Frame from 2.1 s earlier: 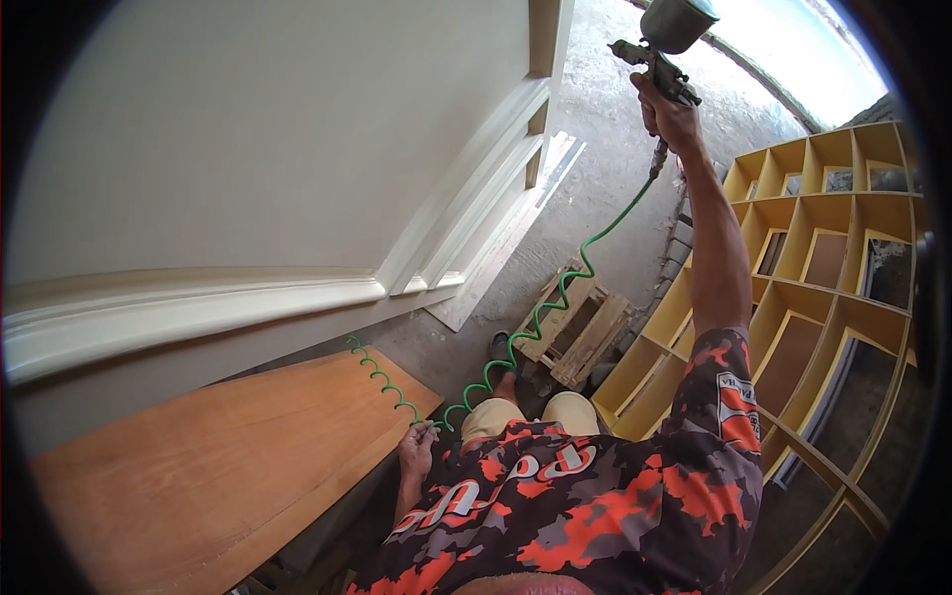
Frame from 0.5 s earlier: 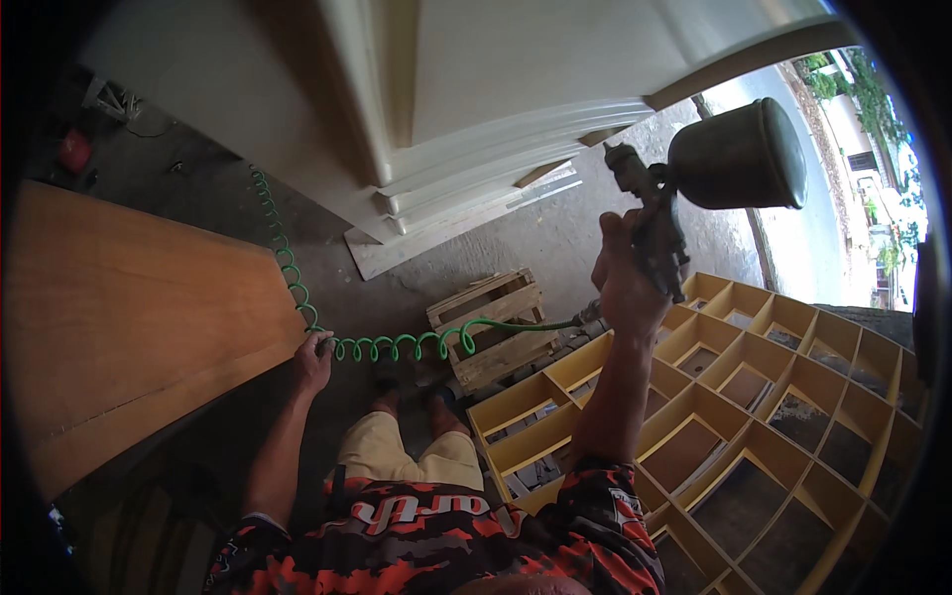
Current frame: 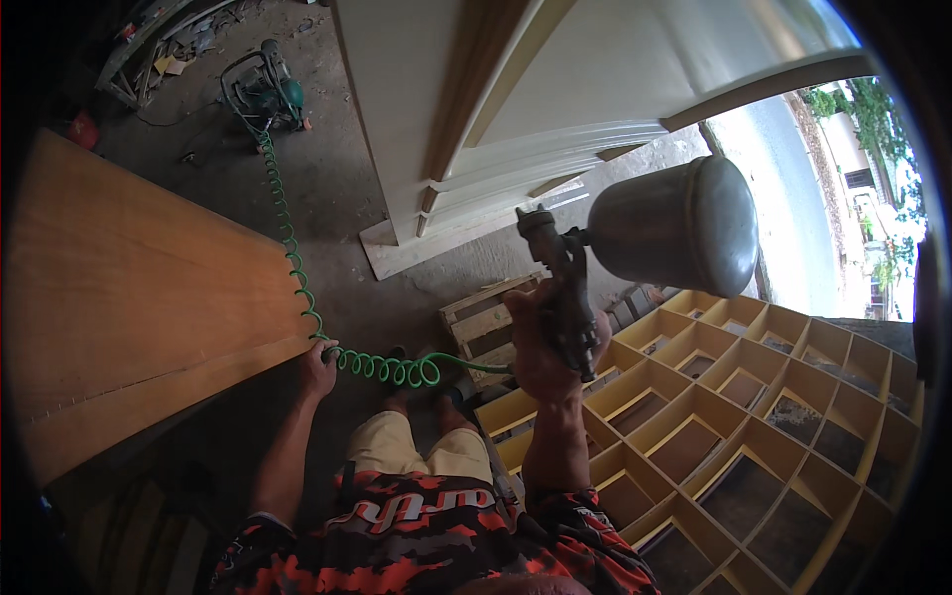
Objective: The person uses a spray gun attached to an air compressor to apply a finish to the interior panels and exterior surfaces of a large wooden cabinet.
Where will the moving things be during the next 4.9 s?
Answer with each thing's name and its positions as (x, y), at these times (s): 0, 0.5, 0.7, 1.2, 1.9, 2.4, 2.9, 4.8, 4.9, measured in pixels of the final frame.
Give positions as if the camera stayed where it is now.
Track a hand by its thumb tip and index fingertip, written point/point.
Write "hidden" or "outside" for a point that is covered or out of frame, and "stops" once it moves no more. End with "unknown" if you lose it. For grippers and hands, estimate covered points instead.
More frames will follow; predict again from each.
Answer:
metal spray gun with cup: (583, 250) (474, 280) (468, 279) (579, 246) (706, 196) (759, 192) (766, 180) (688, 206) (685, 206)
green coiled air hose: (354, 361) (341, 371) (339, 371) (355, 369) (397, 355) (433, 348) (450, 354) (370, 369) (368, 369)
left hand: (337, 352)/(335, 344) (328, 361)/(327, 351) (325, 362)/(324, 353) (338, 360)/(337, 352) (367, 354)/(365, 345) (403, 358)/(400, 345) (415, 373)/(413, 357) (348, 376)/(349, 363) (346, 376)/(347, 364)
right hand: (505, 294)/(534, 304) (403, 339)/(439, 337) (401, 348)/(437, 339) (511, 297)/(540, 300) (669, 217)/(675, 227) (737, 201)/(736, 217) (746, 180)/(745, 197) (650, 219)/(652, 233) (645, 223)/(648, 237)

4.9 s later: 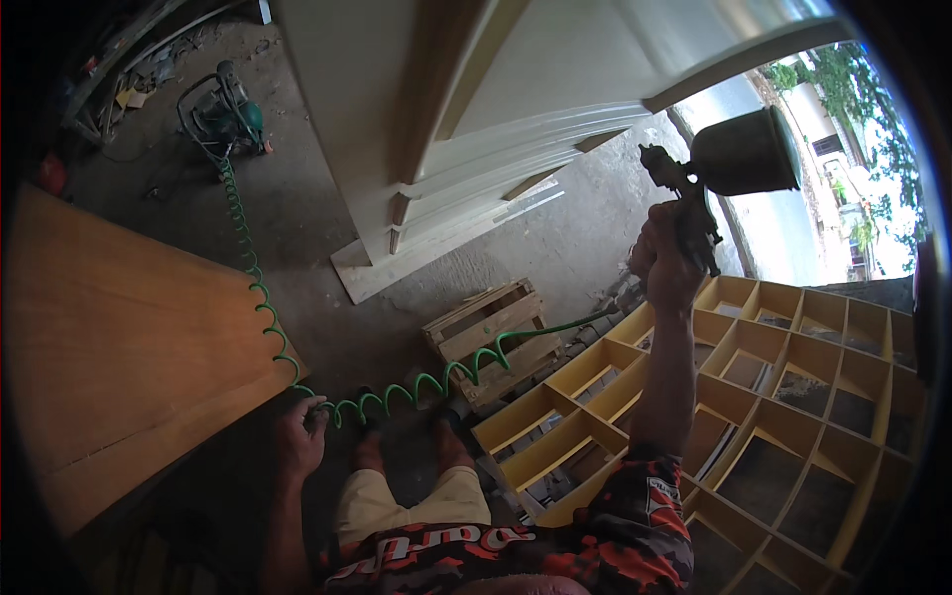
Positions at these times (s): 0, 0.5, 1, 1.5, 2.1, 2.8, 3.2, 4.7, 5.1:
metal spray gun with cup: (696, 181) (602, 238) (437, 280) (449, 240) (678, 170) (730, 149) (741, 149) (708, 157) (671, 179)
green coiled air hose: (348, 405) (316, 424) (298, 429) (303, 430) (357, 414) (412, 381) (433, 369) (366, 411) (332, 428)
left hand: (325, 415)/(324, 401) (297, 424)/(296, 412) (281, 425)/(281, 416) (290, 425)/(290, 418) (322, 419)/(323, 412) (364, 406)/(362, 395) (382, 399)/(379, 387) (335, 424)/(335, 411) (309, 435)/(308, 423)
right hand: (652, 205)/(657, 221) (541, 280)/(547, 283) (375, 349)/(402, 344) (395, 331)/(427, 319) (635, 186)/(634, 205) (705, 150)/(708, 183) (719, 147)/(721, 176) (678, 160)/(678, 190) (632, 192)/(626, 209)

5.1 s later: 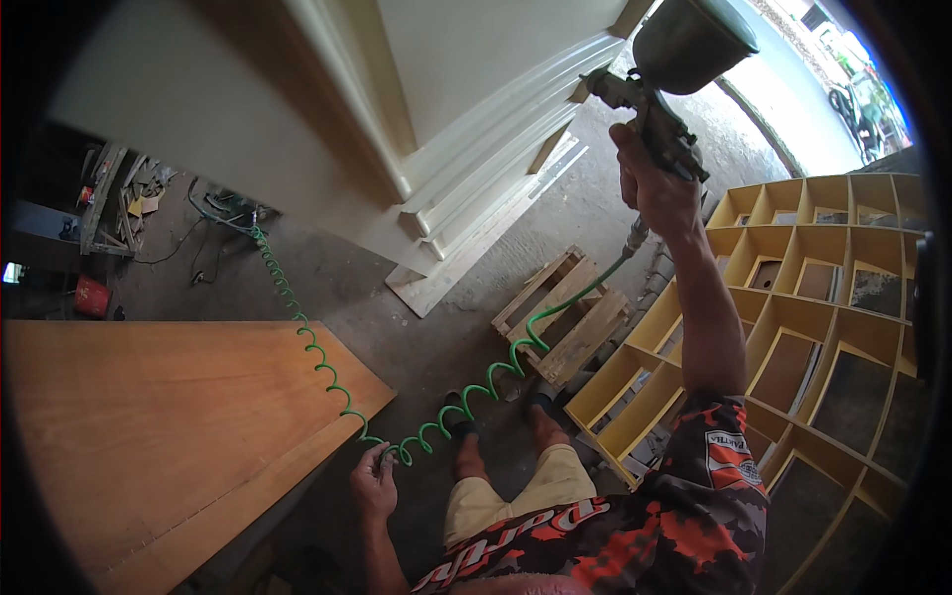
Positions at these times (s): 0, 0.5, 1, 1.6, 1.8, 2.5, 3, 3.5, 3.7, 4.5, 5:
metal spray gun with cup: (649, 98) (538, 206) (407, 320) (484, 243) (545, 184) (674, 83) (708, 52) (721, 42) (724, 43) (687, 72) (629, 117)
green coiled air hose: (411, 445) (383, 466) (381, 476) (397, 465) (407, 457) (455, 409) (486, 370) (514, 344) (517, 343) (473, 392) (422, 446)
left hand: (389, 456)/(387, 446) (367, 469)/(365, 460) (364, 476)/(363, 467) (379, 466)/(378, 457) (388, 461)/(386, 451) (421, 430)/(419, 421) (443, 404)/(441, 395) (470, 388)/(466, 377) (474, 386)/(470, 375) (436, 422)/(433, 412) (401, 455)/(399, 445)
right hand: (612, 128)/(615, 148) (486, 278)/(517, 286) (390, 391)/(415, 377) (454, 318)/(489, 316) (506, 254)/(535, 260) (649, 107)/(647, 117) (688, 65)/(692, 88) (702, 50)/(713, 75) (703, 49)/(708, 72) (664, 91)/(666, 109) (600, 158)/(607, 170)

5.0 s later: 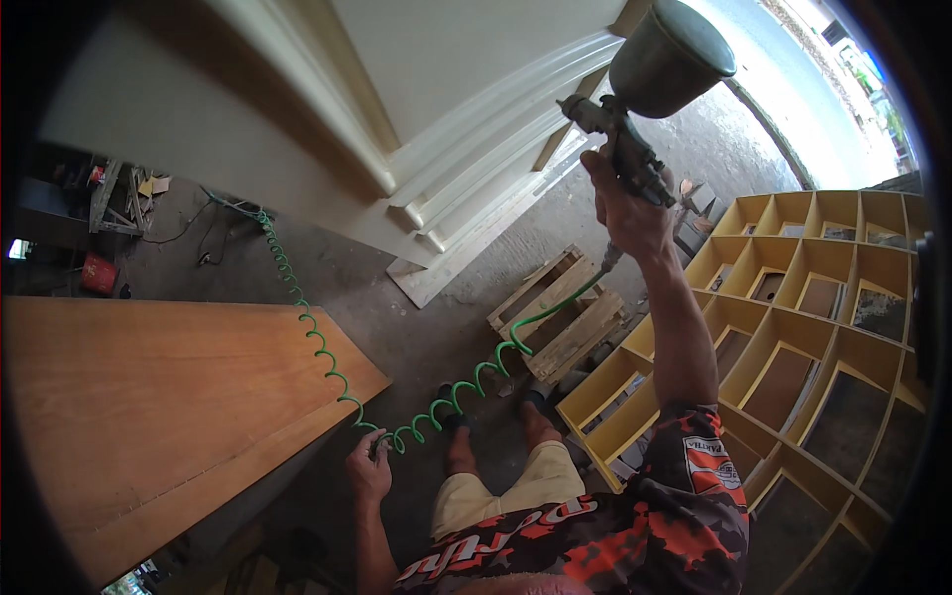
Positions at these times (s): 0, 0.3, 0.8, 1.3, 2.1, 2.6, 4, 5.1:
metal spray gun with cup: (616, 116) (551, 174) (415, 290) (427, 271) (609, 128) (666, 82) (688, 76) (479, 241)
green coiled air hose: (405, 434) (388, 450) (373, 464) (380, 460) (425, 420) (455, 387) (451, 384) (371, 452)
left hand: (383, 442)/(382, 432) (367, 455)/(367, 445) (356, 466)/(356, 457) (361, 461)/(361, 453) (399, 432)/(399, 422) (427, 411)/(424, 403) (413, 417)/(412, 407) (353, 456)/(352, 446)
right hand: (584, 157)/(592, 170) (512, 231)/(531, 240) (382, 351)/(414, 355) (402, 337)/(429, 331) (581, 163)/(596, 181) (642, 102)/(647, 117) (663, 89)/(667, 108) (439, 296)/(468, 303)

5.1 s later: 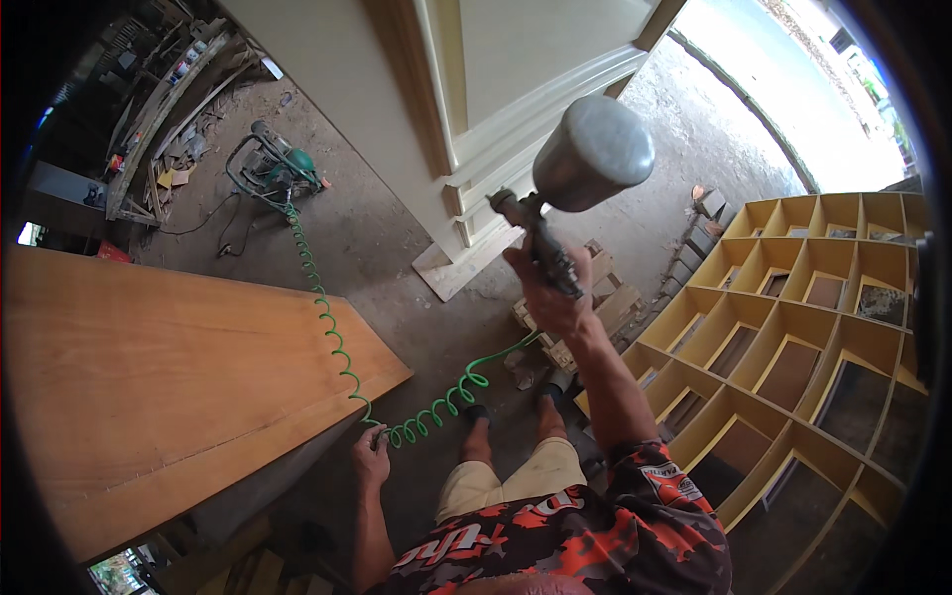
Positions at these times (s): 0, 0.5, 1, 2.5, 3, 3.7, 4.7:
metal spray gun with cup: (538, 208) (454, 276) (536, 201) (722, 69) (718, 66) (637, 119) (450, 266)
green coiled air hose: (402, 431) (396, 441) (412, 425) (503, 337) (507, 330) (430, 402) (399, 434)
left hand: (384, 434)/(382, 425) (379, 440)/(379, 431) (396, 427)/(395, 419) (466, 372)/(462, 364) (469, 367)/(466, 357) (410, 412)/(409, 400) (382, 433)/(382, 424)
right hand: (503, 254)/(527, 262) (430, 328)/(454, 320) (511, 239)/(532, 248) (705, 72)/(711, 94) (698, 71)/(698, 90) (614, 141)/(621, 160) (443, 313)/(463, 304)

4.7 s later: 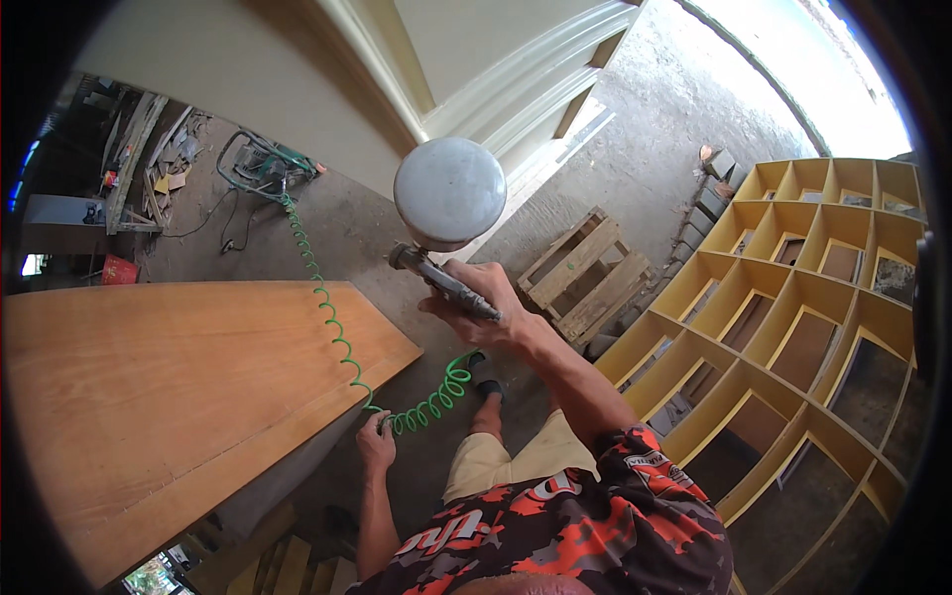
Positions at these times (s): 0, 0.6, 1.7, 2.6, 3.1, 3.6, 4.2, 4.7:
metal spray gun with cup: (428, 256) (541, 148) (686, 36) (690, 44) (629, 75) (557, 130) (460, 221) (446, 222)
green coiled air hose: (405, 421) (428, 395) (469, 330) (496, 315) (461, 352) (427, 391) (406, 406) (410, 411)
left hand: (388, 421)/(387, 412) (409, 403)/(407, 393) (438, 365)/(435, 357) (467, 352)/(464, 343) (439, 376)/(437, 367) (411, 398)/(410, 388) (389, 410)/(390, 399) (392, 413)/(392, 404)
right hand: (425, 306)/(446, 295) (523, 188)/(544, 194) (664, 43)/(664, 61) (669, 51)/(669, 67) (605, 93)/(612, 105) (533, 162)/(549, 169) (445, 265)/(466, 258) (447, 271)/(458, 263)

